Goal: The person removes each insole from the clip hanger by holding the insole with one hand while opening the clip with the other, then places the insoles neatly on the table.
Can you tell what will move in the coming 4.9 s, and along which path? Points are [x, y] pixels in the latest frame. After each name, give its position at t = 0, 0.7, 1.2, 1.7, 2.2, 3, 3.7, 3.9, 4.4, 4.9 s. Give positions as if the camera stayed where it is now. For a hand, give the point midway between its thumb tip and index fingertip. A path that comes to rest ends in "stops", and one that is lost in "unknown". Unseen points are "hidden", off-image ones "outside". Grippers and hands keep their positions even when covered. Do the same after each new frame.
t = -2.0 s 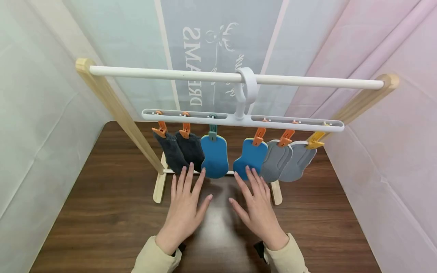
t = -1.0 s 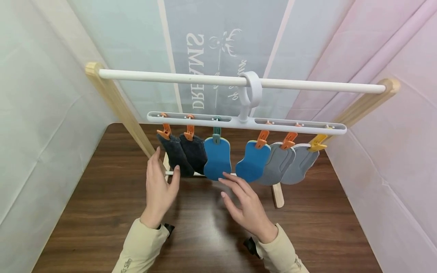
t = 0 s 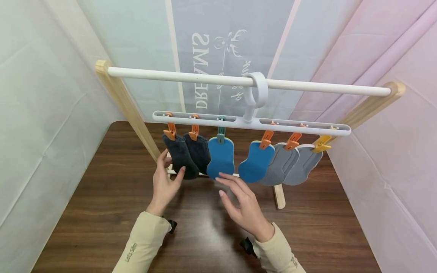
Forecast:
dark gray fleece insole: [181, 157] [177, 166] [171, 160] [165, 154] [165, 158] [174, 184] [184, 204] [185, 206] [188, 212] [190, 220]
left hand: [178, 159] [175, 169] [173, 169] [173, 172] [173, 172] [173, 184] [178, 196] [179, 198] [183, 203] [185, 208]
right hand: [221, 188] [207, 183] [176, 156] [170, 145] [167, 141] [165, 137] [165, 140] [164, 141] [167, 142] [166, 145]

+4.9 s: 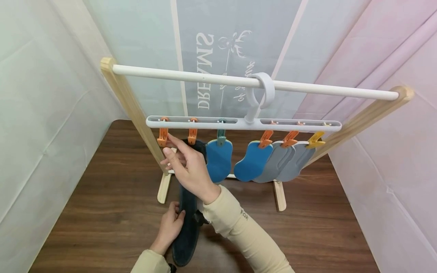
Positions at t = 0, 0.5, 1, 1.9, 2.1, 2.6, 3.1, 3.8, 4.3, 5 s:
dark gray fleece insole: [199, 149] [199, 149] [199, 149] [199, 149] [199, 143] [196, 150] [195, 155] [187, 158] [187, 159] [190, 162]
left hand: [185, 209] [185, 208] [185, 198] [194, 148] [196, 147] [193, 152] [192, 158] [191, 161] stops
right hand: [167, 144] [171, 145] [180, 155] [201, 160] [203, 160] [206, 157] [206, 155] [197, 140] [196, 136] [197, 136]

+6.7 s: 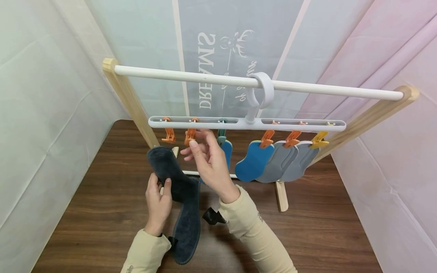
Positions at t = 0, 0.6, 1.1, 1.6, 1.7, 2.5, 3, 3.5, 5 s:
dark gray fleece insole: [171, 174] [178, 197] [185, 214] [190, 219] [189, 218] [190, 219] [192, 219] [194, 229] [194, 229]
blue insole: [227, 154] [227, 154] [227, 154] [227, 154] [227, 154] [227, 154] [227, 154] [227, 154] [216, 156]
left hand: [169, 176] [173, 187] [182, 196] [187, 200] [187, 201] [188, 201] [188, 201] [194, 180] [214, 161]
right hand: [193, 137] [195, 136] [196, 135] [198, 135] [198, 135] [196, 140] [196, 141] [198, 145] [232, 150]

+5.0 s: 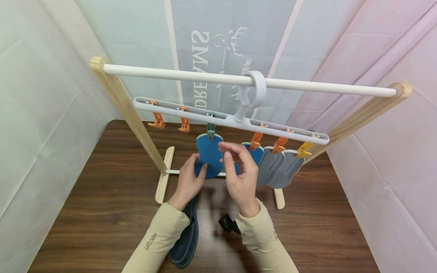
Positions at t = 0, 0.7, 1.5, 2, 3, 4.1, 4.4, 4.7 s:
blue insole: [210, 156] [207, 161] [209, 166] [211, 178] [210, 197] [218, 220] stops
left hand: [209, 161] [207, 165] [207, 169] [209, 181] [210, 198] [219, 216] [220, 219] [217, 216]
right hand: [226, 149] [218, 135] [215, 130] [216, 129] [214, 131] [217, 133] [218, 136] [219, 139]

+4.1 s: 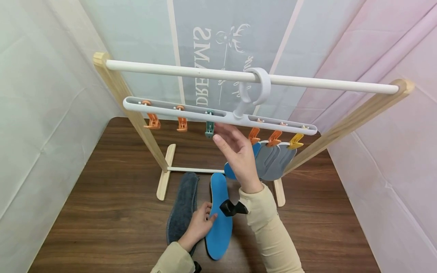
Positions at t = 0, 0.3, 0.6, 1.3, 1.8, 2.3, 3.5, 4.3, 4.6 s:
blue insole: [219, 216] [221, 219] [220, 219] [230, 232] stops
blue insole: [255, 151] [255, 151] [255, 151] [255, 151] [244, 160] [248, 166] [245, 173] [243, 180] [238, 187]
left hand: [220, 213] [221, 216] [218, 213] [225, 192] [237, 162] [239, 167] [236, 174] [234, 180] [228, 188]
right hand: [218, 130] [219, 133] [220, 136] [230, 145] [261, 146] [273, 142] [254, 135] [256, 132] [256, 132]

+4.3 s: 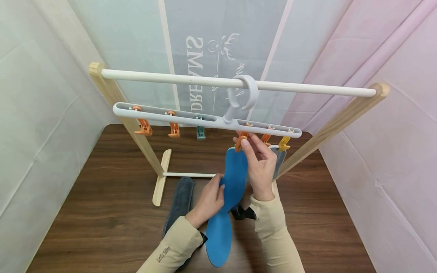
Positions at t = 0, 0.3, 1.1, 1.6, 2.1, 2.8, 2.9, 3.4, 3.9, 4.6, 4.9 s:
blue insole: [234, 180] [229, 187] [214, 194] [212, 203] [217, 217] [219, 220] [218, 219] [218, 218] [218, 218] [219, 223] [219, 223]
left hand: [229, 183] [223, 191] [211, 200] [207, 209] [214, 223] [215, 225] [214, 224] [212, 222] [212, 220] [231, 189] [244, 176]
right hand: [248, 135] [248, 135] [249, 135] [250, 135] [250, 137] [250, 143] [251, 144] [252, 148] [255, 150] [260, 157] [270, 156]

